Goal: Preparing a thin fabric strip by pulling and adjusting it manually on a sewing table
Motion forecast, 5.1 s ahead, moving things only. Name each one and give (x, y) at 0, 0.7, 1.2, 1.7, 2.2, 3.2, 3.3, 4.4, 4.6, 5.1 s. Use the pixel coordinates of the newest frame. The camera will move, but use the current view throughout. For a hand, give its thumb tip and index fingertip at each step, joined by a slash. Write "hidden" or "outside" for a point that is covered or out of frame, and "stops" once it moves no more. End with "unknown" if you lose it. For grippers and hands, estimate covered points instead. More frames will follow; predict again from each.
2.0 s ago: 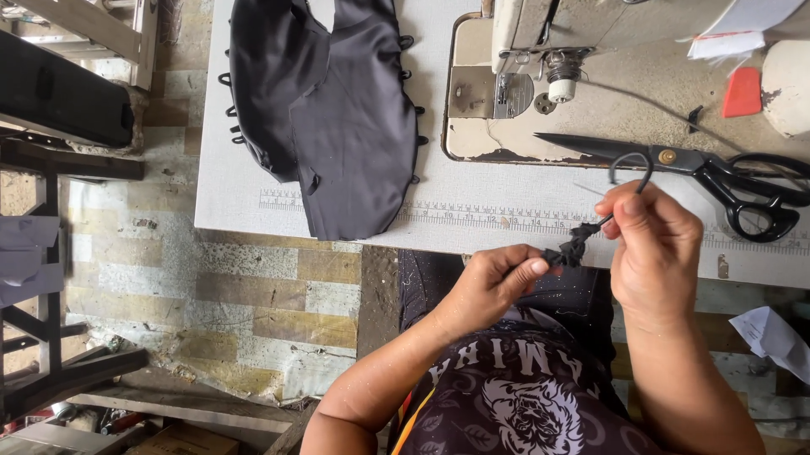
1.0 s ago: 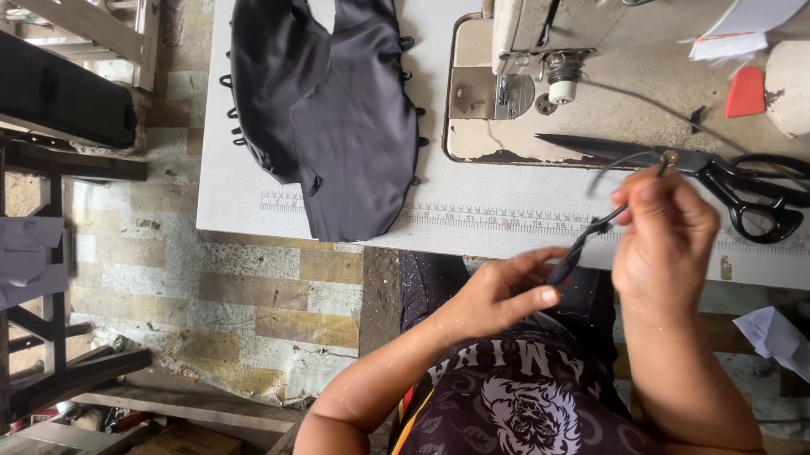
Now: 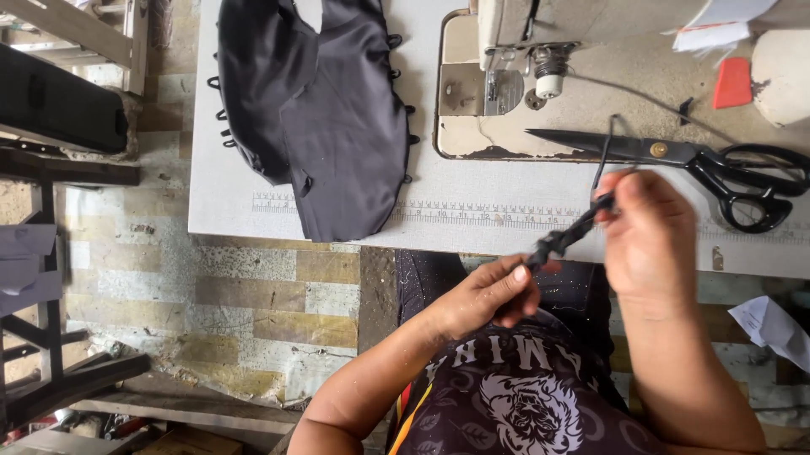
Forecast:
thin black fabric strip: (576, 230) (639, 212) (538, 227) (543, 234) (544, 231) (541, 227) (541, 230) (549, 235) (549, 230) (671, 218)
left hand: (526, 273)/(557, 268) (497, 298)/(484, 323) (530, 241)/(522, 285) (517, 242)/(515, 230) (518, 242)/(516, 240) (515, 237)/(520, 242) (515, 237)/(520, 243) (532, 251)/(536, 236) (512, 237)/(536, 219) (537, 260)/(525, 263)
right hand: (627, 184)/(620, 186) (772, 133)/(751, 144) (542, 253)/(541, 245) (553, 231)/(559, 240) (540, 239)/(549, 243) (535, 238)/(544, 239) (536, 239)/(545, 240) (545, 243)/(555, 247) (553, 233)/(554, 236) unknown

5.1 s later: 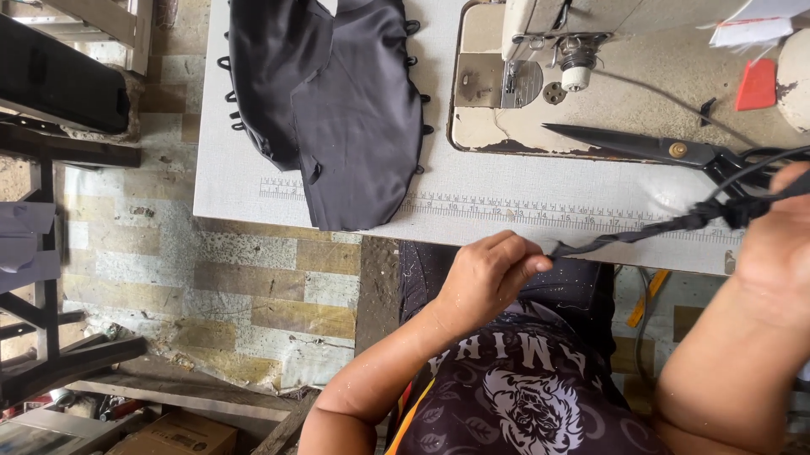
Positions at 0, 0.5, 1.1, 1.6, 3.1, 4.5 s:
thin black fabric strip: (690, 221) (683, 223) (567, 241) (568, 243) (584, 247) (592, 250)
left hand: (550, 259)/(537, 261) (533, 294)/(527, 285) (539, 259)/(540, 246) (537, 256)/(537, 254) (547, 255)/(550, 252) (557, 251)/(558, 248)

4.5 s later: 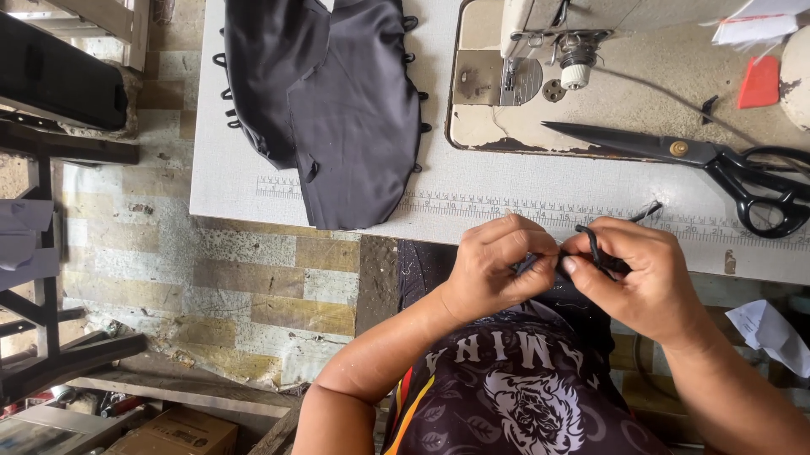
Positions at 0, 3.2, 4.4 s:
thin black fabric strip: (587, 250) (664, 208) (567, 246)
left hand: (552, 251)/(553, 249) (526, 278)/(524, 263) (540, 254)/(541, 258)
right hand: (567, 260)/(563, 257) (735, 201)/(737, 190) (561, 253)/(556, 245)

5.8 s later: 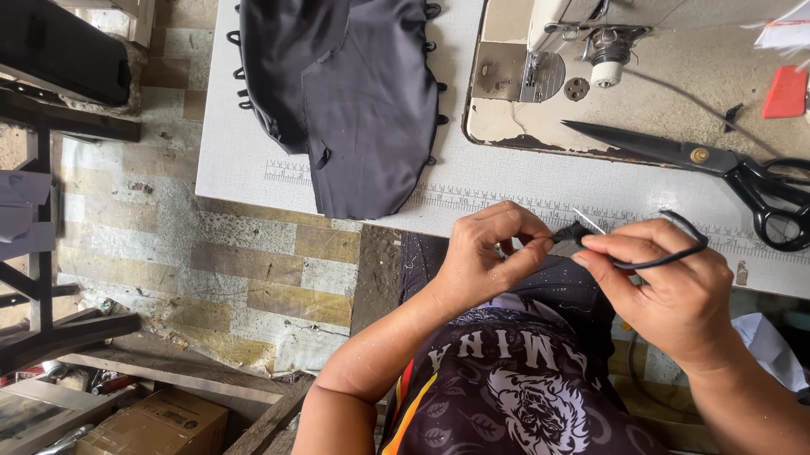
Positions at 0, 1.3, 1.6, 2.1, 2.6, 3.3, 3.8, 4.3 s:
left hand: (545, 242)/(545, 244) (530, 250)/(535, 246) (541, 262)/(538, 227) (538, 234)/(526, 226) (548, 246)/(544, 242) (546, 237)/(550, 251) (557, 243)/(557, 246) (550, 242)/(554, 244)
right hand: (576, 251)/(587, 239) (566, 245)/(564, 239) (585, 233)/(579, 234) (579, 232)/(572, 232) (587, 233)/(584, 226) (585, 228)/(583, 233) (575, 237)/(578, 230) (584, 241)/(578, 221)

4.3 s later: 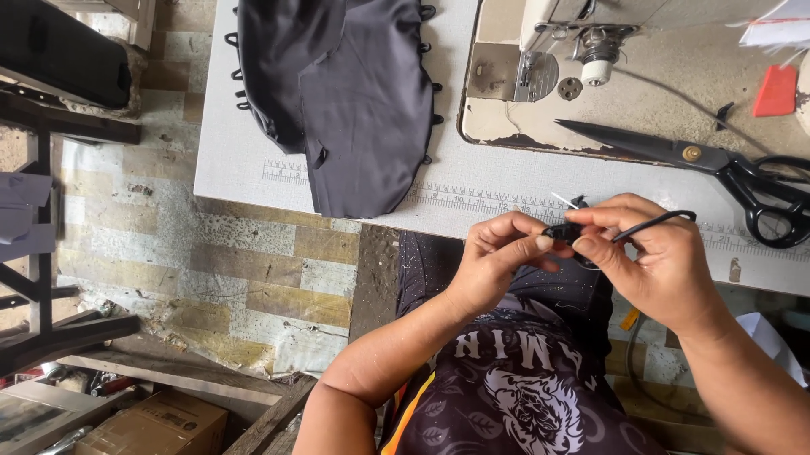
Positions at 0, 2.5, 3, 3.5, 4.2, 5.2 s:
thin black fabric strip: (570, 233) (672, 196) (680, 198) (708, 210) (614, 235) (609, 240)
left hand: (546, 241)/(551, 243) (582, 261)/(603, 220) (541, 272)/(544, 297) (481, 289)/(482, 303) (578, 276)/(581, 281) (548, 292)/(554, 278)
right hand: (580, 240)/(574, 220) outside/(800, 68) unknown

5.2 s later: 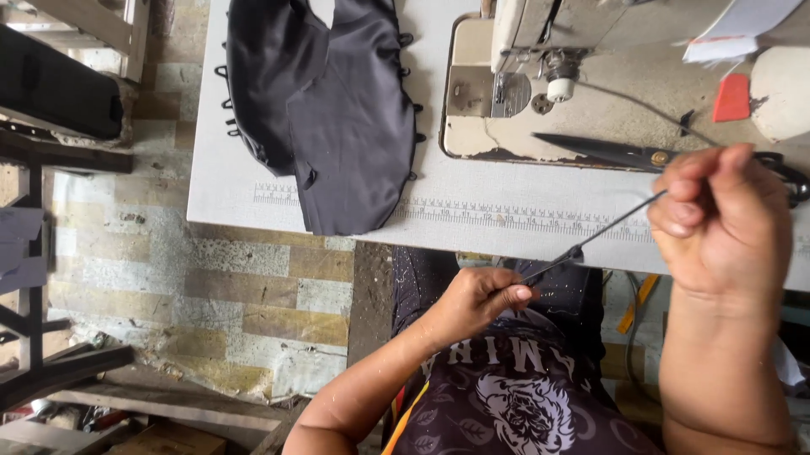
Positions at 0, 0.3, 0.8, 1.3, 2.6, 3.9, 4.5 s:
thin black fabric strip: (585, 244) (566, 222) (613, 230) (581, 238) (693, 191) (742, 180) (653, 204)
left hand: (532, 297)/(537, 284) (566, 266)/(580, 234) (543, 269)/(546, 289) (553, 263)/(568, 278) (559, 276)/(567, 237) (592, 248)/(600, 190) (592, 249)/(600, 267)
right hand: (732, 155)/(695, 174) (663, 180)/(630, 206) (756, 164)/(734, 181) (555, 247)/(549, 249) outside/(802, 137) outside (735, 142)/(713, 160)

